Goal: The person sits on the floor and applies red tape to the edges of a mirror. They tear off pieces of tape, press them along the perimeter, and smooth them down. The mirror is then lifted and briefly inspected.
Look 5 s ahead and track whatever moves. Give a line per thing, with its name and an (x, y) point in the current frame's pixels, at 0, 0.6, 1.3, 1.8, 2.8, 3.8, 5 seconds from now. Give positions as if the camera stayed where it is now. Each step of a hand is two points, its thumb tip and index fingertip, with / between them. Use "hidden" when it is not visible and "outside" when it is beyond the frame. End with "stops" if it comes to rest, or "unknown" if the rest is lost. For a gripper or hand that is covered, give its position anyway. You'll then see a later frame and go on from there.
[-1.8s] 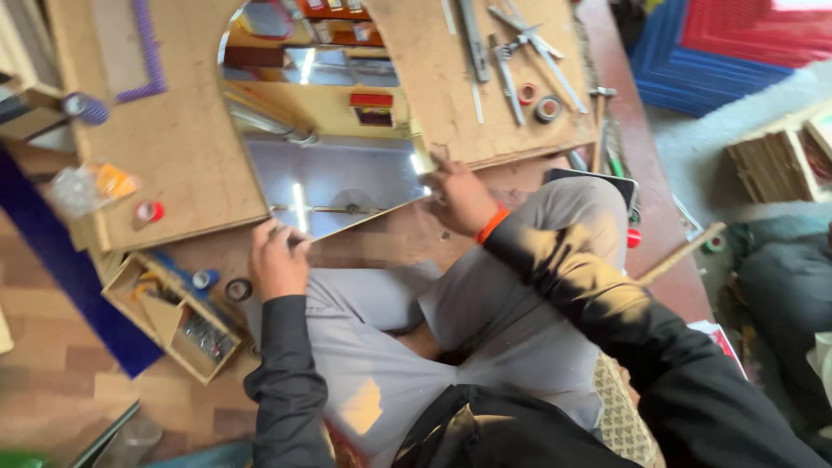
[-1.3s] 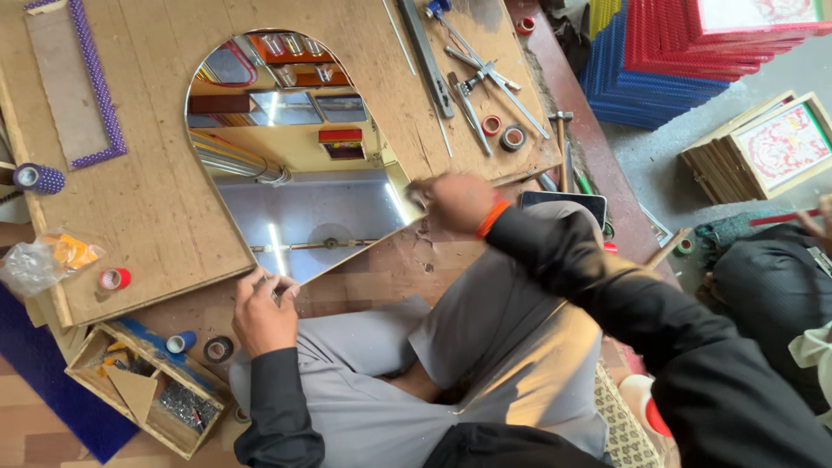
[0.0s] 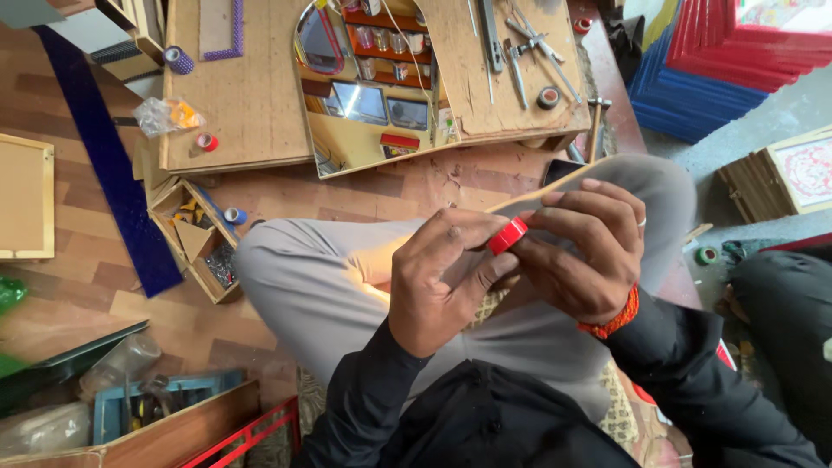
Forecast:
arched mirror: (374, 81) (374, 81) (374, 81) (374, 81) (374, 81) (373, 104) (377, 113)
narrow red tape roll: (508, 235) (467, 219) (446, 186) (480, 153) (448, 186) (428, 178) (407, 191)
left hand: (516, 259)/(503, 220) (444, 216)/(433, 179) (430, 175)/(417, 144) (477, 153)/(463, 135) (430, 181)/(424, 167) (422, 151)/(414, 147) (400, 177)/(397, 173)
right hand: (511, 244)/(516, 238) (466, 212)/(466, 188) (456, 177)/(450, 161) (488, 154)/(491, 135) (451, 178)/(452, 168) (426, 177)/(430, 178) (407, 186)/(409, 189)

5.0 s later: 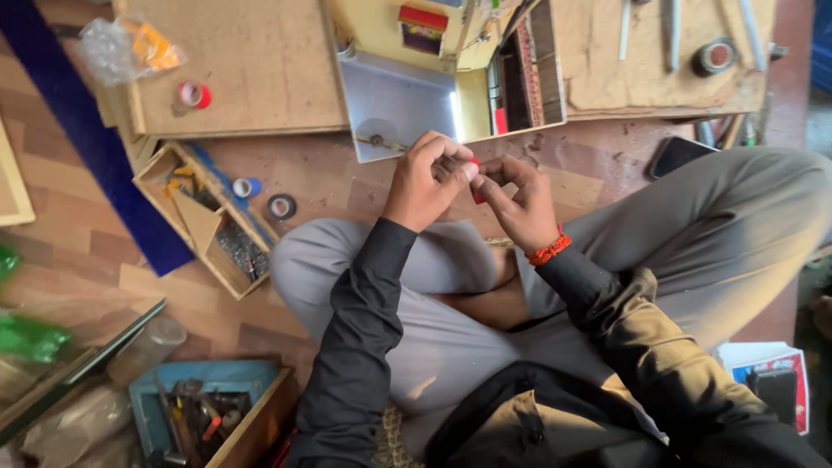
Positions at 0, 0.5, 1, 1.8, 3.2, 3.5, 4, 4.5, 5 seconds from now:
arched mirror: (445, 65) (447, 75) (446, 70) (437, 45) (416, 78) stops
narrow red tape roll: (477, 187) (443, 186) (440, 187) (528, 132) (481, 198) hidden hidden hidden hidden
left hand: (470, 168)/(464, 159) (428, 134)/(417, 132) (433, 149)/(413, 118) (378, 166)/(372, 130) (317, 90)/(309, 94) (292, 83)/(285, 84) (292, 80)/(285, 86) (289, 77)/(267, 71) (469, 170)/(406, 107)
right hand: (476, 178)/(476, 177) (439, 173)/(439, 177) (438, 174)/(438, 178) (532, 145)/(539, 139) (474, 205)/(483, 205) (474, 195)/(476, 192) (474, 190)/(479, 190) (474, 192)/(475, 192) (480, 196)/(469, 185)

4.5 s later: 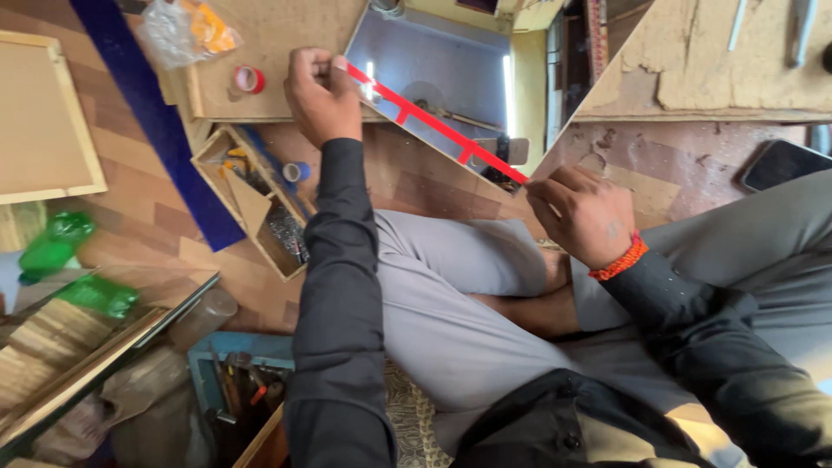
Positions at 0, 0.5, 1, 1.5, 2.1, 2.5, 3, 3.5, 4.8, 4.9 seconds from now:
arched mirror: (484, 75) (484, 75) (488, 59) (510, 31) (503, 59) stops
narrow red tape roll: hidden hidden (555, 195) (571, 191) (590, 171) (597, 170) (614, 183) (601, 193) (583, 168) (582, 165)
left hand: (342, 58)/(321, 52) (528, 169)/(466, 99) (516, 167)/(477, 107) (431, 186)/(423, 108) (587, 181)/(584, 160) (584, 189)/(576, 161) (598, 198)/(591, 182) (575, 198)/(569, 199) (572, 114)/(557, 110) (569, 113)/(557, 109)
right hand: (532, 194)/(533, 195) (538, 199)/(527, 186) (558, 195)/(551, 183) (580, 200)/(579, 170) (594, 192)/(606, 171) (601, 187)/(621, 182) (609, 191)/(623, 205) (599, 198)/(612, 217) (577, 176)/(580, 155) (577, 175)/(579, 150)

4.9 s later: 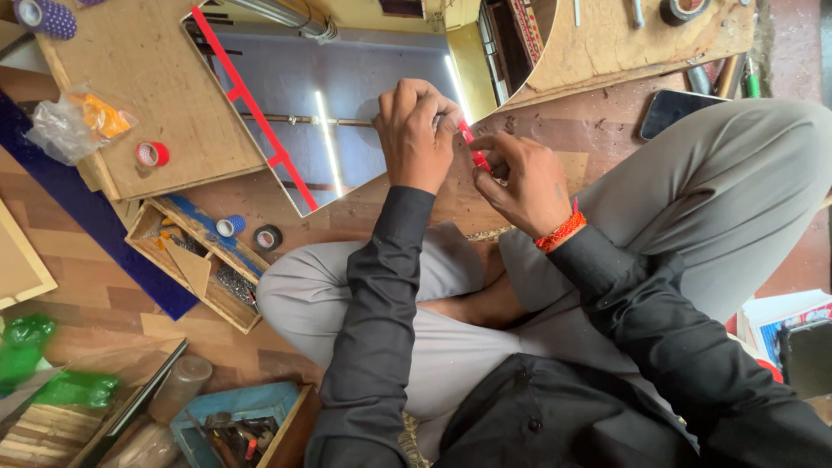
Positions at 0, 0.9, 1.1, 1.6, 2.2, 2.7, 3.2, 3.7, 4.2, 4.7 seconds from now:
arched mirror: (367, 81) (367, 81) (367, 81) (367, 81) (367, 81) (367, 81) (365, 67) (370, 31) outside (359, 14)
narrow red tape roll: (481, 160) (482, 144) (480, 135) (425, 172) (413, 191) (412, 189) (464, 77) outside (542, 106) (550, 143)
left hand: (461, 113)/(447, 113) (456, 126)/(453, 88) (459, 130)/(454, 92) (420, 168)/(411, 170) (388, 152)/(375, 154) (392, 172)/(367, 130) (379, 188)/(357, 150) (306, 191)/(287, 157) (197, 58)/(196, 20) (525, 114)/(515, 116)
right hand: (479, 170)/(475, 147) (478, 140)/(480, 144) (483, 139)/(487, 134) (433, 179)/(434, 174) (406, 181)/(409, 178) (407, 180)/(408, 177) (466, 117)/(474, 105) outside (539, 99)/(532, 99) (530, 141)/(539, 127)

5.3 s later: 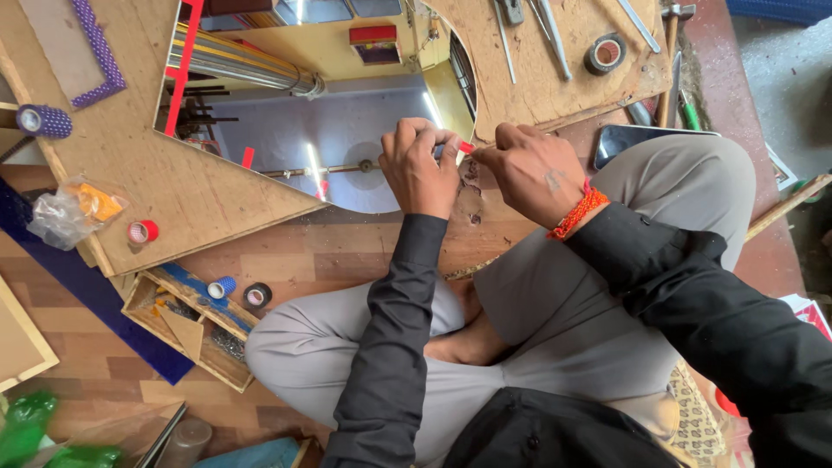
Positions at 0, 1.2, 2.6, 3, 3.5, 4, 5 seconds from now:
narrow red tape roll: hidden (495, 170) (444, 238) (427, 242) (428, 236) (441, 236) (445, 154)
left hand: (460, 140)/(446, 143) (469, 173)/(450, 141) (424, 224)/(425, 223) (407, 194)/(399, 192) (407, 194)/(386, 155) (402, 205)/(394, 164) (288, 164)/(274, 156)
right hand: (494, 165)/(473, 156) (500, 165)/(497, 131) (446, 251)/(445, 234) (422, 251)/(424, 230) (425, 247)/(424, 226) (431, 244)/(435, 227) (451, 137)/(446, 135)

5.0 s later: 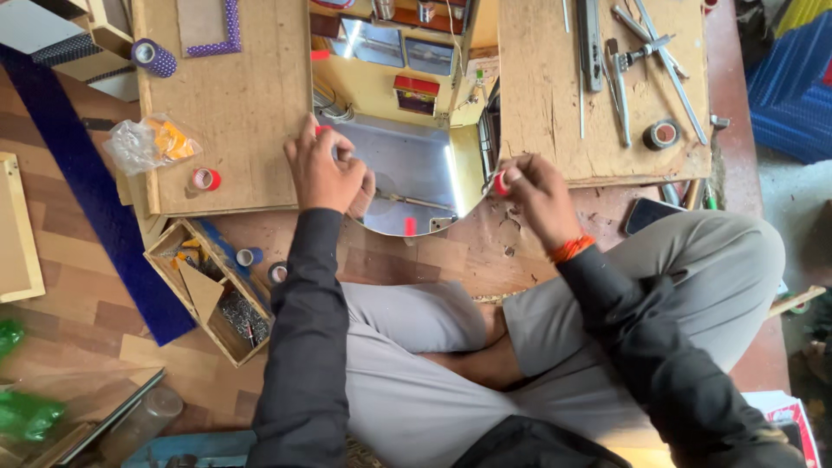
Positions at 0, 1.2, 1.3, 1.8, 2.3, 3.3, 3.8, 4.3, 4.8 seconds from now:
arched mirror: (406, 104) (407, 144) (407, 144) (407, 144) (407, 144) (413, 120) (412, 131) stops
narrow red tape roll: (501, 185) (500, 242) (503, 241) hidden hidden (470, 230) (503, 216) (539, 195) hidden
left hand: (354, 158)/(345, 147) (463, 205)/(447, 209) (463, 204)/(449, 206) (459, 194)/(443, 170) (468, 205)/(452, 177) (394, 156)/(380, 141) (500, 228)/(490, 213) (501, 159)/(490, 163) (496, 149)/(490, 144)
right hand: (512, 170)/(505, 168) (493, 245)/(497, 237) (495, 243)/(491, 235) (498, 233)/(476, 209) (503, 229)/(500, 206) (477, 228)/(462, 219) (515, 219)/(505, 202) (533, 197)/(534, 190) (528, 183)/(510, 162)

